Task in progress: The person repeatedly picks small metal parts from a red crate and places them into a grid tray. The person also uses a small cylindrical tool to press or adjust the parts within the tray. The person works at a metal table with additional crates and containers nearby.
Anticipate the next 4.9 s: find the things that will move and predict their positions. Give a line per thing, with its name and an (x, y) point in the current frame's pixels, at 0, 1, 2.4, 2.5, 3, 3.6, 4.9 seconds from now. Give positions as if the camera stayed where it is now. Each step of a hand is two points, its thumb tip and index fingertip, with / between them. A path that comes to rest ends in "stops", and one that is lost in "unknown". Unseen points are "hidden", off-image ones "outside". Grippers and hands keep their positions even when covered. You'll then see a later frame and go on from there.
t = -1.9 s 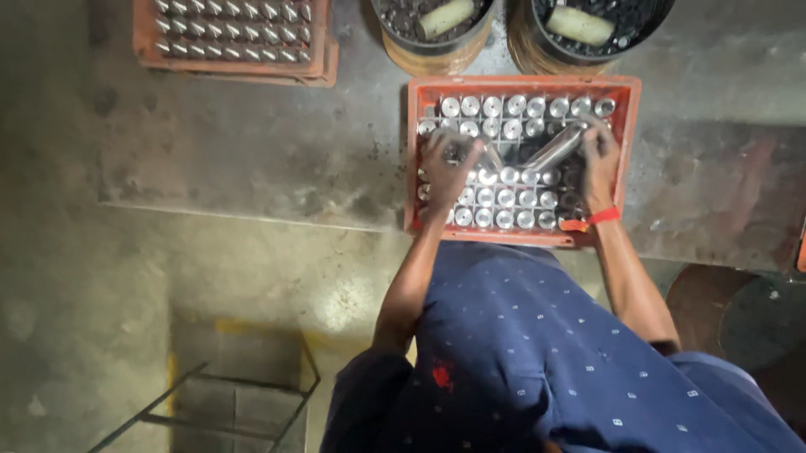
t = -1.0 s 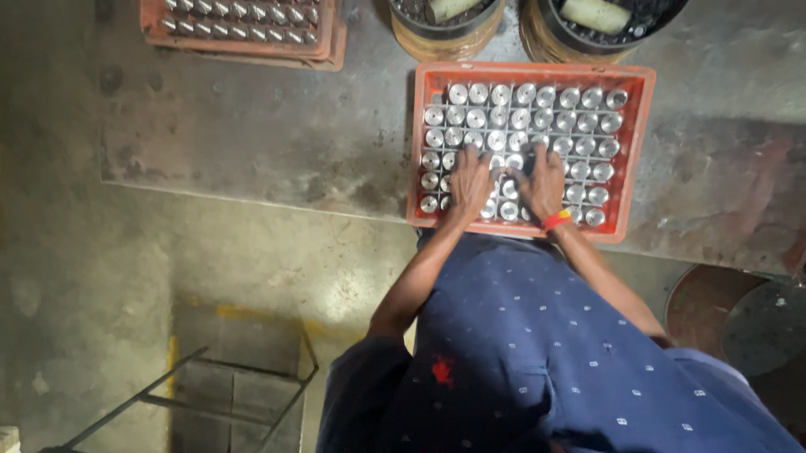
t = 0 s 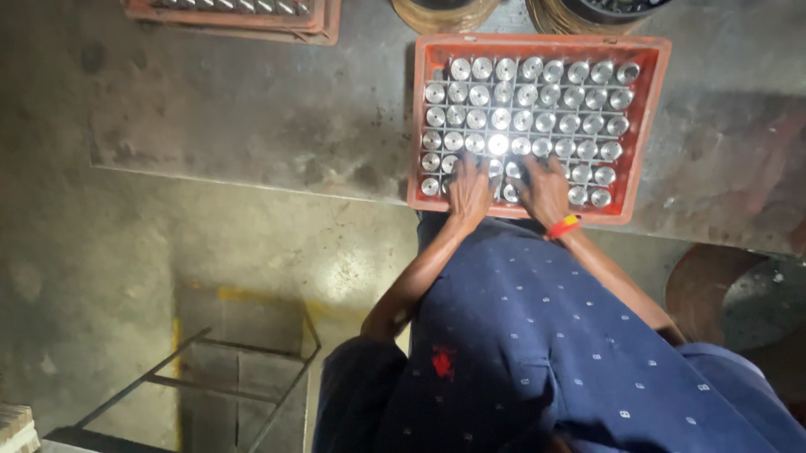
left hand: (496, 175)/(486, 161) (490, 200)/(498, 187) (539, 99)/(534, 75) (545, 79)/(534, 55) (508, 46)/(509, 39) (516, 105)/(512, 93) (527, 123)/(514, 110)
right hand: (512, 180)/(520, 159) (520, 199)/(531, 175) (571, 88)/(595, 70) (564, 76)/(591, 53) (641, 46)/(616, 53) (541, 111)/(549, 98) (524, 132)/(547, 116)

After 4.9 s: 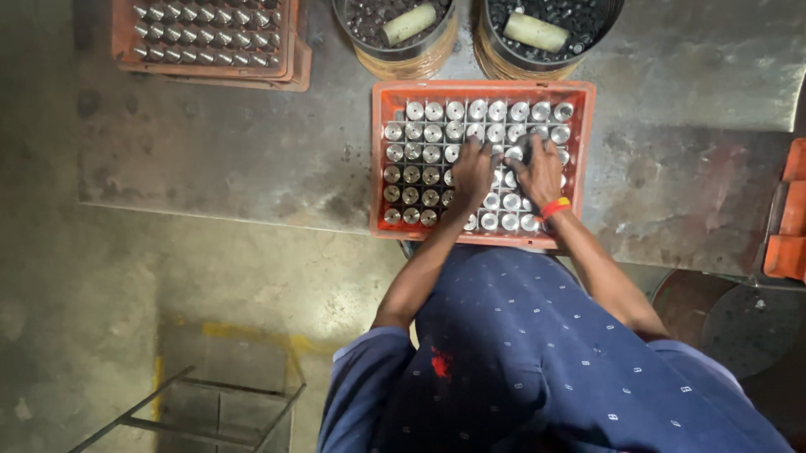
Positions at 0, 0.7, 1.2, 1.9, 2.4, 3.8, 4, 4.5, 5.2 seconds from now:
shiny metal cylinder: hidden (491, 153) (478, 177) hidden hidden hidden hidden hidden hidden
shiny metal cylinder: hidden hidden hidden (490, 206) (474, 198) hidden hidden hidden hidden
shiny metal cylinder: hidden hidden hidden hidden hidden (545, 212) (522, 224) hidden hidden
left hand: (507, 150)/(494, 139) (484, 176)/(496, 157) (492, 177)/(485, 169) (484, 200)/(495, 187) (492, 202)/(484, 193) (497, 200)/(495, 213) (484, 239)/(491, 223) (497, 173)/(499, 165) (527, 108)/(517, 85)
right hand: (505, 158)/(525, 143) (529, 171)/(535, 155) (535, 176)/(551, 159) (518, 207)/(527, 189) (536, 201)/(558, 180) (532, 208)/(536, 197) (523, 239)/(523, 213) (524, 147)/(538, 136) (535, 101)/(552, 66)

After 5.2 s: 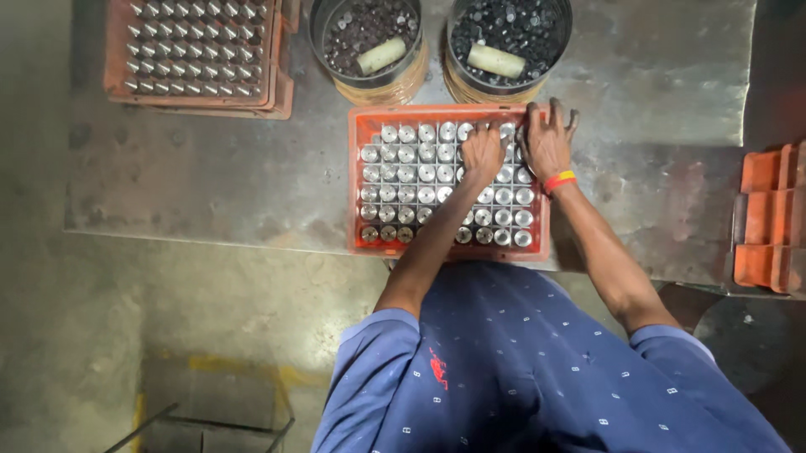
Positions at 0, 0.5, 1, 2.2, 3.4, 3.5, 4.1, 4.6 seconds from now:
shiny metal cylinder: (486, 130) (501, 124) (465, 168) hidden hidden hidden hidden hidden
shiny metal cylinder: (525, 132) (564, 126) (541, 161) hidden hidden hidden hidden hidden
left hand: (509, 133)/(498, 112) (503, 115)/(493, 109) (457, 166)/(459, 155) (500, 161)/(491, 144) (490, 190)/(495, 169) (499, 185)/(497, 167) (499, 183)/(494, 175) (496, 206)/(496, 193)
right hand: (515, 126)/(529, 94) (575, 108)/(596, 94) (550, 170)/(551, 154) (517, 163)/(529, 149) (524, 184)/(534, 167) (516, 183)/(528, 163) (530, 197)/(536, 184) (523, 210)/(534, 188)

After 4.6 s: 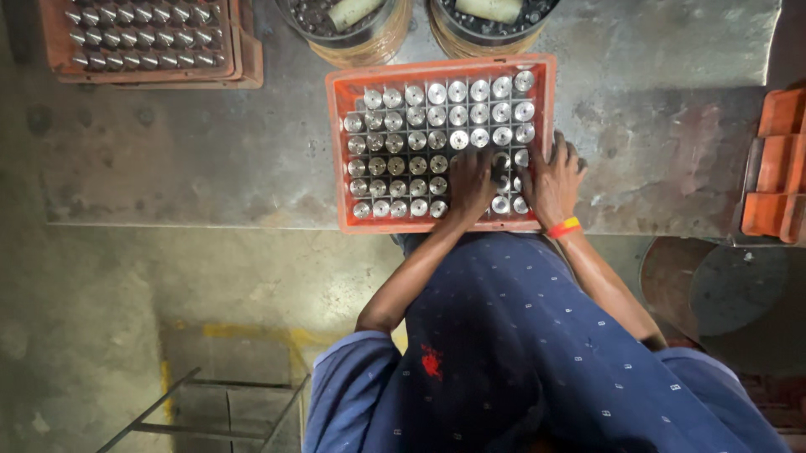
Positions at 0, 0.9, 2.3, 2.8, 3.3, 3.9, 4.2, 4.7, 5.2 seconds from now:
round tin of brown small parts: (344, 24) (344, 24) (344, 24) (344, 24) (344, 24) (344, 24) (344, 24) (344, 24) outside
round tin of black small parts: (492, 21) (492, 21) (492, 21) (492, 21) (492, 21) (492, 21) (492, 21) outside outside
shiny metal cylinder: hidden hidden (527, 204) (526, 193) (542, 195) hidden hidden hidden hidden
left hand: (495, 168)/(495, 154) (500, 179)/(505, 161) (494, 211)/(508, 191) (505, 198)/(501, 194) (501, 208)/(493, 191) (483, 192)/(486, 178) (410, 186)/(405, 177) (314, 98)/(290, 91) (348, 17)/(331, 8)
right hand: (524, 171)/(535, 147) (521, 179)/(524, 156) (534, 209)/(533, 192) (539, 205)/(531, 187) (529, 205)/(539, 192) (527, 169)/(528, 155) (519, 154)/(519, 143) (444, 23)/(454, 7) (522, 41)/(528, 26)

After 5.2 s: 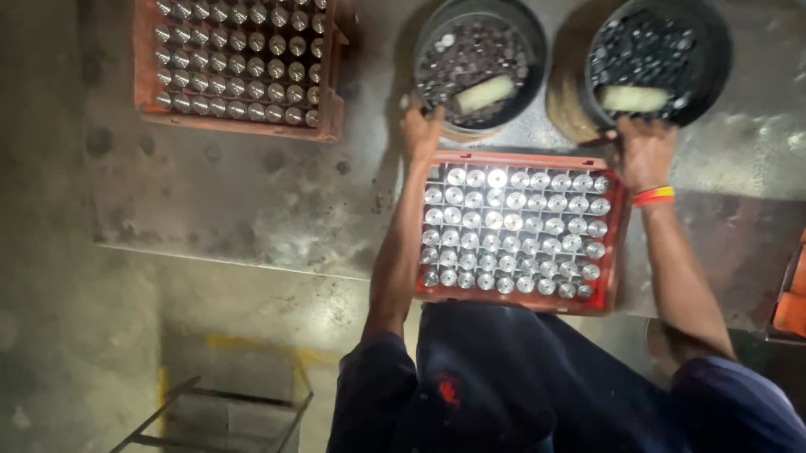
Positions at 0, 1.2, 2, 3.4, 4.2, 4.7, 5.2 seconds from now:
round tin of brown small parts: (480, 69) (543, 109) stops
round tin of black small parts: (649, 65) (654, 90) stops
handful of small dark metal parts: hidden (531, 69) (547, 199) (450, 276) (442, 278) (427, 277) (456, 267)
left hand: (444, 100)/(424, 86) (352, 283)/(352, 273) (468, 295)/(476, 279) (438, 253)/(449, 250) (434, 260)/(444, 265) (415, 261)/(425, 261) (449, 249)/(453, 244)
right hand: (611, 147)/(621, 136) (511, 43)/(505, 39) (548, 164)/(543, 174) (446, 277)/(444, 266) (448, 263)/(444, 252) (450, 236)/(453, 231) (452, 264)/(447, 247)

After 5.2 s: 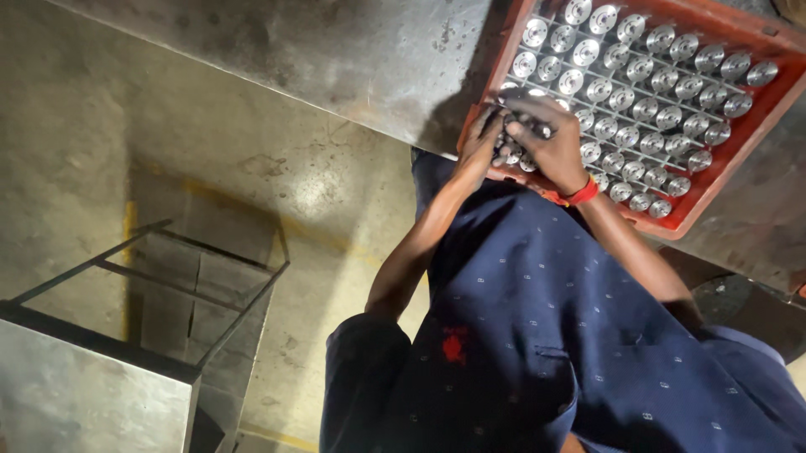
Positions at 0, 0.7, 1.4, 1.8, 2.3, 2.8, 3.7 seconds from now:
handful of small dark metal parts: (504, 141) (483, 137) (474, 137) (487, 136) (478, 165) (489, 157) (514, 167)
left hand: (503, 116)/(509, 112) (469, 104)/(484, 118) (466, 112)/(479, 112) (491, 125)/(495, 107) (480, 141)/(488, 145) (498, 145)/(505, 132) (529, 150)/(532, 137)
right hand: (510, 129)/(513, 105) (525, 58)/(533, 51) (543, 32)/(550, 23) (535, 77)/(533, 71) (525, 156)/(531, 143) (525, 145)/(527, 133) (523, 163)/(523, 154)

